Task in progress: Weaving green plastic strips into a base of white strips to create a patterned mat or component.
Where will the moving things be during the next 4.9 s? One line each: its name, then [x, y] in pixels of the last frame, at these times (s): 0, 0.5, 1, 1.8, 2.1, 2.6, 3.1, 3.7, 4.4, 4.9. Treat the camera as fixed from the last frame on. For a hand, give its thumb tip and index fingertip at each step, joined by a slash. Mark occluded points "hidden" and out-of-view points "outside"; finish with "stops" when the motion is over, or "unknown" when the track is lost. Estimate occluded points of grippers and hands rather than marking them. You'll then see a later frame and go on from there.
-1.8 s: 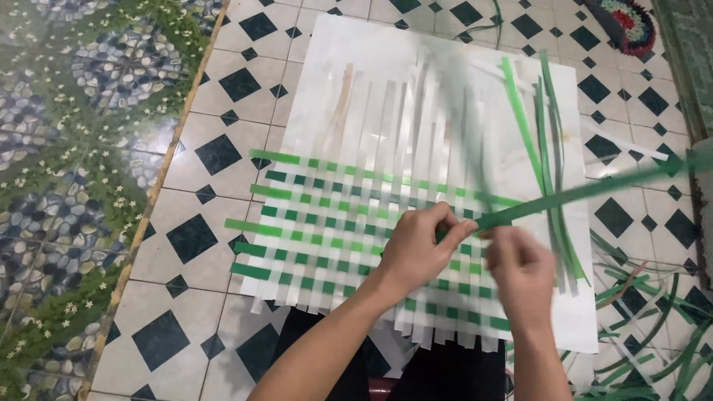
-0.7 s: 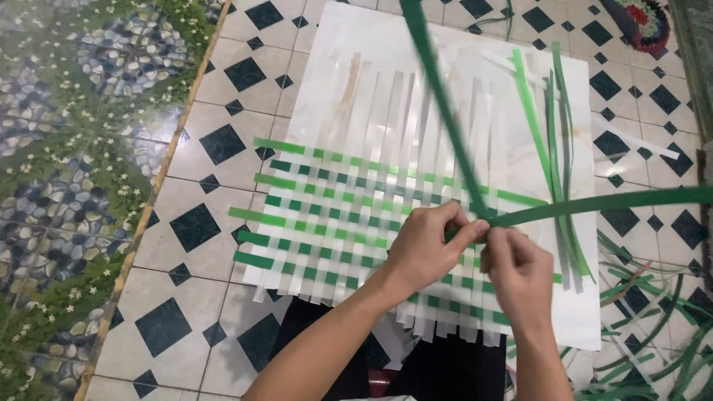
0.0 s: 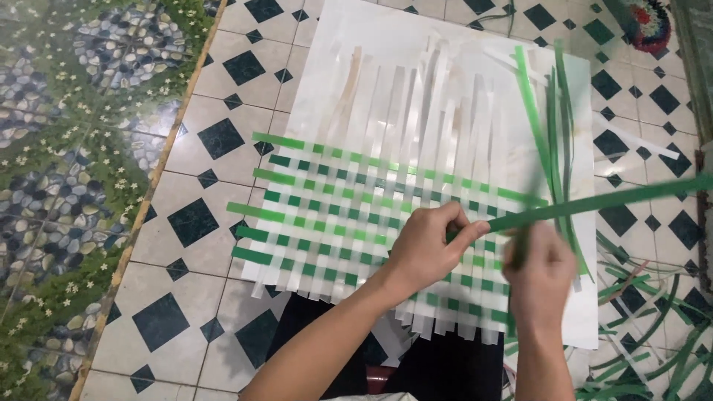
dark green plastic strip: [596, 202] [600, 196] [604, 190] [602, 175] [614, 129] [635, 139] [636, 139] [548, 188] [493, 153] [495, 153]
dark green plastic strip: [538, 173] [589, 141] [512, 155] [476, 141] [452, 113] [478, 132] [472, 142] [510, 146] [445, 153] [405, 159]
left hand: [483, 224]/[468, 241] [487, 224]/[470, 241] [484, 227]/[461, 243] [475, 217]/[458, 234] [458, 200]/[440, 217] [458, 207]/[441, 226] [460, 211]/[442, 231] [394, 193]/[395, 194] [413, 189]/[408, 191] [409, 190]/[404, 190]
right hand: [527, 224]/[501, 239] [534, 225]/[510, 238] [508, 233]/[496, 257] [490, 225]/[475, 233] [468, 214]/[451, 211] [474, 218]/[465, 218] [474, 227]/[463, 223] [520, 229]/[510, 226] [459, 213]/[463, 191] [427, 200]/[421, 181]

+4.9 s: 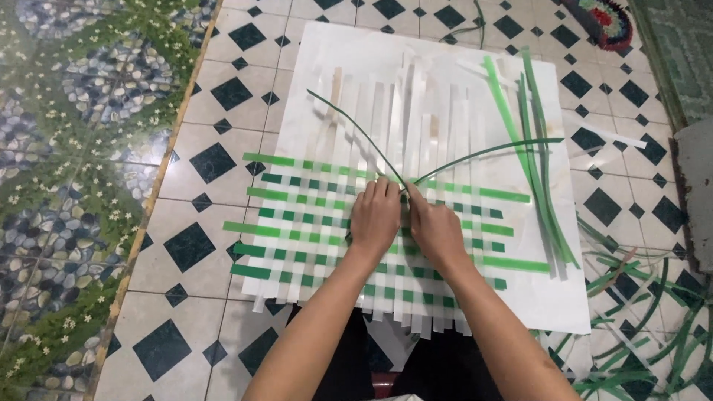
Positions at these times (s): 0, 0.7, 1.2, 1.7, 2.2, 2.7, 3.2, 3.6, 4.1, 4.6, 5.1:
dark green plastic strip: [474, 155] [462, 158] [462, 156] [460, 157] [461, 157] [461, 156] stops
dark green plastic strip: [390, 167] [412, 180] [431, 195] [431, 209] [435, 206] [437, 205] [436, 204] [424, 211] [426, 212] [439, 206] [433, 206]
right hand: [414, 204]/[407, 186] [427, 213]/[421, 193] [440, 240]/[438, 218] [443, 249]/[440, 216] [440, 247]/[436, 214] [441, 245]/[438, 218] [446, 244]/[442, 214] [442, 246]/[439, 217] [440, 245]/[439, 220] [447, 241]/[443, 210] [451, 236]/[446, 206]

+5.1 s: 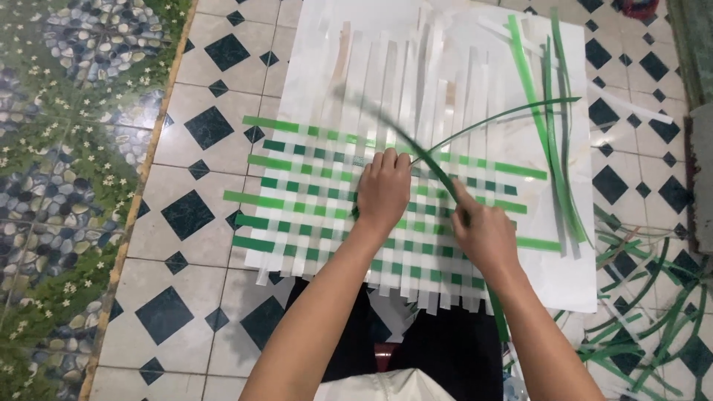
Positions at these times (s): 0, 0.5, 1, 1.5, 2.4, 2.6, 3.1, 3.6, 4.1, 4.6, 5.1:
dark green plastic strip: [446, 182] [448, 197] [481, 204] [488, 225] [498, 236] [507, 232] [519, 244] [510, 231] [496, 240] [516, 235] [499, 243]
right hand: [462, 215]/[459, 182] [467, 231]/[464, 195] [488, 247]/[486, 212] [505, 271]/[501, 238] [505, 270]/[504, 240] [507, 272]/[506, 242] [515, 267]/[516, 242] [513, 253]/[511, 231] [509, 267]/[508, 238] stops

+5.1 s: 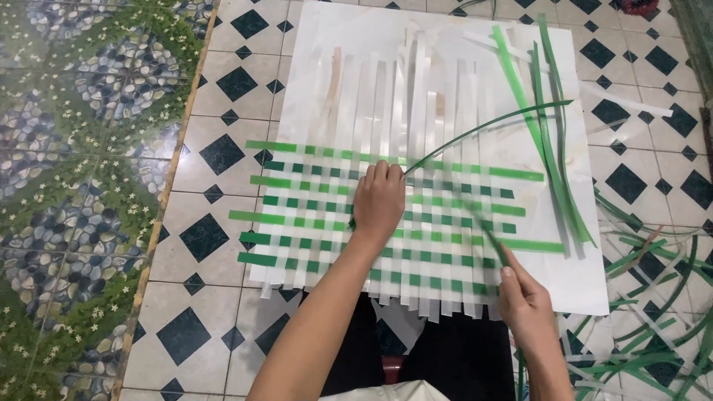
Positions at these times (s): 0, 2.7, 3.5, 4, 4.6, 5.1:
dark green plastic strip: [470, 133] [453, 138] [456, 143] [470, 129] stops
dark green plastic strip: [496, 245] hidden [480, 240] [516, 244] [514, 237] [503, 243]
left hand: [401, 177]/[396, 179] [401, 176]/[397, 178] [380, 191]/[385, 183] [396, 173]/[395, 178] stops

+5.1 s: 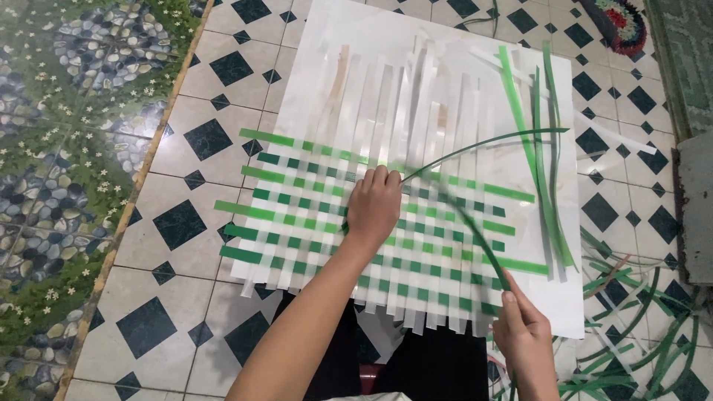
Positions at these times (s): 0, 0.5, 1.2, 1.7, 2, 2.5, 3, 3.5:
dark green plastic strip: [496, 263] [509, 262] [498, 263] [512, 257] [503, 267] [539, 259] [515, 255] [492, 253]
right hand: [506, 295]/[505, 269] [513, 295]/[516, 271] [510, 295]/[510, 272] [512, 296]/[512, 272] [511, 296]/[511, 271] [540, 299]/[549, 282] [519, 293]/[523, 270] [506, 292]/[506, 268]

